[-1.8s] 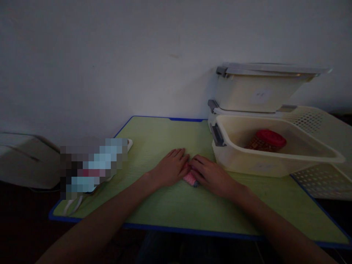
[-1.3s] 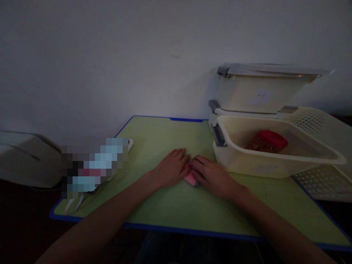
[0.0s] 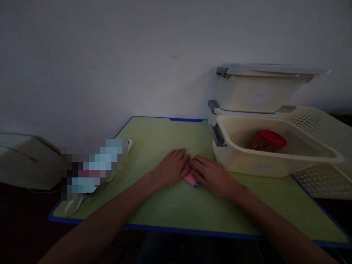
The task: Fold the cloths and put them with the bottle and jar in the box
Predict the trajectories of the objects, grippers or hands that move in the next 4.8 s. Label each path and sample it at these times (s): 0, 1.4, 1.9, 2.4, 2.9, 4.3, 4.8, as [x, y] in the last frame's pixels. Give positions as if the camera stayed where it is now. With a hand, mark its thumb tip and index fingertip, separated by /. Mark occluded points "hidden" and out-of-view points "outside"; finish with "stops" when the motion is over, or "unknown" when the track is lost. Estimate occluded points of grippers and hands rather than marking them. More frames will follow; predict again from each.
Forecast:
right hand: [193, 171]/[191, 172] [193, 172]/[190, 172] [193, 171]/[191, 171] [193, 171]/[190, 171] [193, 172]/[191, 172] [193, 172]/[191, 172] [192, 170]/[187, 166]

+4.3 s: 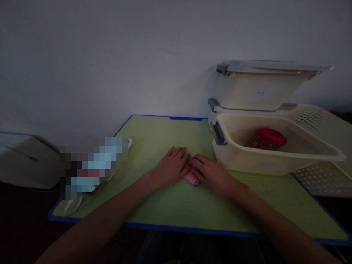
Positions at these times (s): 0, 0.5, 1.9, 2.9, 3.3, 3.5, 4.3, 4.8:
pink knitted cloth: [189, 174] [190, 173] [190, 154] [226, 131] [288, 99] [278, 115] [242, 152] [243, 157]
left hand: [190, 166]/[190, 155] [191, 167]/[193, 155] [181, 141]/[175, 146] [211, 139]/[202, 141] [257, 156]/[252, 149] [254, 156]/[242, 155] [247, 156]/[241, 158] [247, 156]/[243, 159]
right hand: [193, 170]/[191, 171] [192, 168]/[187, 165] [205, 153]/[205, 154] [258, 119]/[256, 113] [313, 82]/[312, 77] [288, 99]/[289, 98] [236, 137]/[241, 140] [242, 148]/[237, 141]

